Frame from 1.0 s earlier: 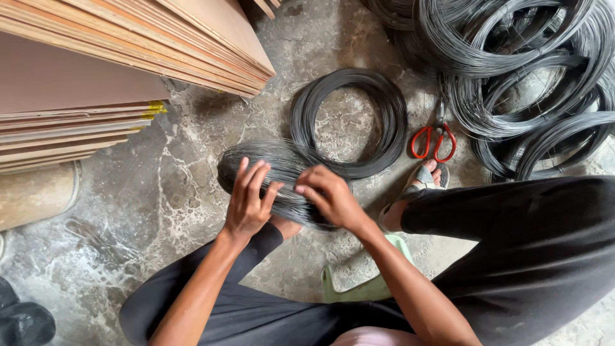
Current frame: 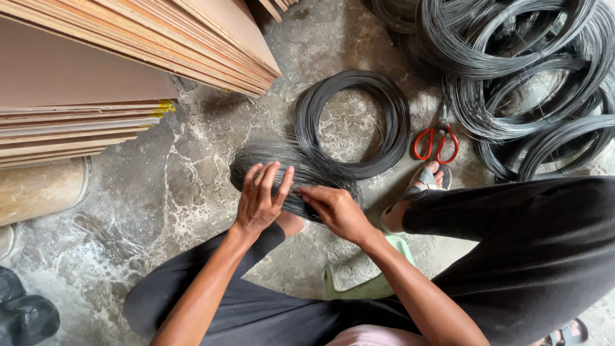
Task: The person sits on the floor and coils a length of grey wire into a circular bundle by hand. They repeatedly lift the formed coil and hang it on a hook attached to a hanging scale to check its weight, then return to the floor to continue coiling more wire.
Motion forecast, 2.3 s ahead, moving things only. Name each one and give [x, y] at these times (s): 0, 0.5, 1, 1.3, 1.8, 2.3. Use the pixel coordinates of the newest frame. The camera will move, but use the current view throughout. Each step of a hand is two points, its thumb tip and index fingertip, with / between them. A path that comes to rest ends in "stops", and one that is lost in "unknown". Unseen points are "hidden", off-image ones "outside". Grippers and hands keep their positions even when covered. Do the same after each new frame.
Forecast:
left hand: [289, 182]/[291, 168] [287, 186]/[287, 181] [286, 182]/[288, 168] [291, 184]/[287, 180] [284, 183]/[286, 181] [289, 181]/[291, 166]
right hand: [305, 199]/[293, 192] [360, 126]/[378, 109] [312, 196]/[301, 187] [316, 189]/[316, 170] [370, 122]/[377, 122] [315, 190]/[309, 190]

